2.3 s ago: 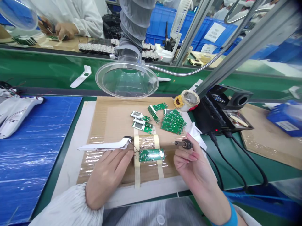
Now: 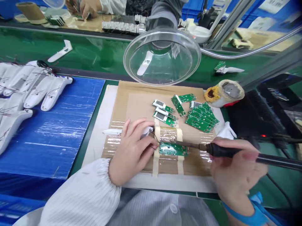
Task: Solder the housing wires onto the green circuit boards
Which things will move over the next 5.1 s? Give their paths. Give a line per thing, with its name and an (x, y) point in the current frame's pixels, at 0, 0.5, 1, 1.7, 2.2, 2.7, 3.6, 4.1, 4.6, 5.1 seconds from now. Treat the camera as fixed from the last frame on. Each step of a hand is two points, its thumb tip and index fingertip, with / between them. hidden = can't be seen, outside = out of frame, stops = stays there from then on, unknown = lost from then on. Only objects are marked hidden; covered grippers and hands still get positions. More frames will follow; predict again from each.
black soldering iron: (226, 152) (215, 162) (217, 159) (213, 165) (212, 167) (213, 167) (214, 166) (211, 164) (210, 175) (191, 179)
white plastic housing with wires: (127, 132) (128, 132) (128, 132) (128, 135) (128, 135) (128, 135) (128, 135) (128, 135) (128, 135) (158, 170)
left hand: (152, 144)/(155, 148) (152, 144)/(154, 148) (152, 144)/(154, 148) (152, 147)/(155, 152) (153, 149)/(155, 152) (153, 149)/(156, 151) (156, 147)/(158, 149) (155, 146)/(158, 149) (151, 145)/(156, 146) (162, 187)/(163, 171)
right hand: (242, 151)/(214, 144) (209, 153)/(196, 151) (219, 151)/(206, 151) (202, 155)/(195, 155) (202, 160)/(194, 159) unknown

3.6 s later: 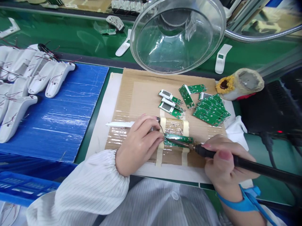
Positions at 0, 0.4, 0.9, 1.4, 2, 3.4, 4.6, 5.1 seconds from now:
black soldering iron: (224, 158) (221, 157) (217, 167) (196, 170) (195, 171) (245, 195) hidden hidden
white plastic housing with wires: (132, 124) (132, 125) (132, 125) (162, 160) (163, 164) (173, 172) (173, 176) (171, 173)
green circuit board: (178, 141) (178, 141) (178, 141) (177, 141) (178, 141) (183, 141) stops
left hand: (161, 137)/(164, 139) (160, 137)/(163, 140) (156, 136)/(161, 137) (165, 176)/(167, 161) (168, 162)/(164, 167) (174, 147)/(174, 150) (175, 147)/(176, 152) (159, 153)/(178, 151)
right hand: (215, 147)/(205, 148) (210, 147)/(202, 146) (196, 154)/(199, 144) (170, 180)/(186, 147) (167, 178)/(185, 147) (236, 188)/(221, 172) unknown

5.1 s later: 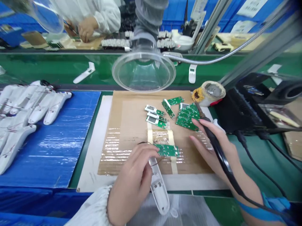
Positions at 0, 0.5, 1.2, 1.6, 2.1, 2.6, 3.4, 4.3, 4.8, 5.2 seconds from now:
black soldering iron: hidden (216, 147) (185, 157) (181, 160) (203, 172) (201, 171) hidden (195, 167) (199, 174) (198, 179)
white plastic housing with wires: (57, 106) (51, 103) (148, 174) (143, 176) (141, 177) (142, 178) (141, 177) (124, 140) (124, 143) (124, 143)
green circuit board: hidden (191, 136) (165, 150) (164, 150) (165, 150) (165, 150) hidden (164, 150) stops
left hand: (146, 163)/(161, 160) (68, 93)/(58, 99) (130, 141)/(135, 139) (150, 143)/(151, 145) (151, 146)/(151, 151) (151, 145)/(150, 150) (152, 143)/(149, 147) (146, 154)/(149, 154) (148, 149)/(149, 152) (148, 150)/(147, 152)

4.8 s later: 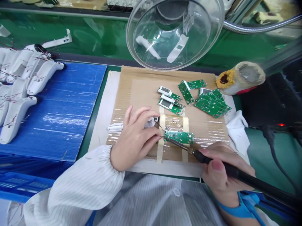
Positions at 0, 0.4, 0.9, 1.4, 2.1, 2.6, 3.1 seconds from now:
black soldering iron: (224, 168) (220, 172) (226, 156) (228, 150) (224, 150) (222, 151) (209, 166)
left hand: (159, 135)/(160, 138) (159, 135)/(158, 138) (160, 134)/(163, 136) (158, 132)/(161, 135) (159, 132)/(160, 135) (159, 131)/(160, 134) (146, 139)/(150, 128)
right hand: (208, 157)/(202, 153) (202, 162)/(197, 157) (211, 149)/(214, 138) (224, 140)/(207, 138) (215, 139)/(204, 139) (217, 142)/(207, 141) (184, 152)/(189, 135)

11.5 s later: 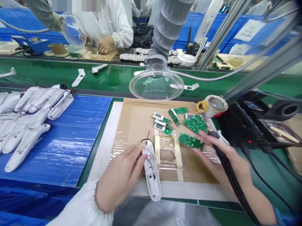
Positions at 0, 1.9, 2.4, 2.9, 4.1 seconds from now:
black soldering iron: (225, 162) (206, 179) (203, 177) (190, 172) (218, 163)
white plastic housing with wires: (151, 169) (138, 179) (139, 175) (138, 175) (133, 151)
green circuit board: (191, 141) (171, 155) (171, 155) (169, 155) (172, 156)
left hand: (143, 155)/(148, 142) (158, 151)/(157, 155) (158, 150)/(156, 154) (159, 149)/(157, 153) (153, 154)/(157, 156)
right hand: (196, 149)/(201, 133) (198, 175)/(189, 167) (193, 173)/(186, 165) (175, 161)/(174, 149) (211, 159)/(207, 152)

